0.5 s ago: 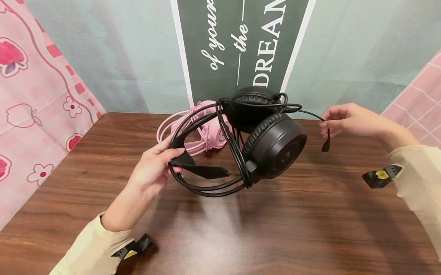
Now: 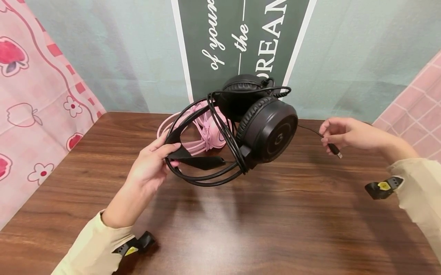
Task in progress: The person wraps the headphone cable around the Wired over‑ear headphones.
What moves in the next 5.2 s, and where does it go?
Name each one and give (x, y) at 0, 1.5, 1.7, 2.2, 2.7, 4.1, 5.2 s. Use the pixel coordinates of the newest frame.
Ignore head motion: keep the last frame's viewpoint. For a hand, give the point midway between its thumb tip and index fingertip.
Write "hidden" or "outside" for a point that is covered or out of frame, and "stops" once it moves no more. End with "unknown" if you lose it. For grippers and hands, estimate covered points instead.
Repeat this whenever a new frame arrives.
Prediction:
black wired over-ear headphones: (238, 131) (237, 126) (240, 128) (247, 140) (257, 151) (256, 162) (254, 166)
left hand: (180, 136) (186, 133) (190, 135) (200, 139) (212, 143) (219, 151) (214, 159)
right hand: (330, 138) (295, 183) (292, 169) (288, 150) (296, 160) (289, 169) (295, 169)

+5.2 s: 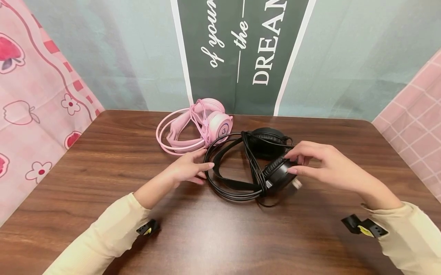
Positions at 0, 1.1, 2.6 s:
left hand: (213, 158) (193, 154) unknown
right hand: (295, 168) (259, 198) unknown

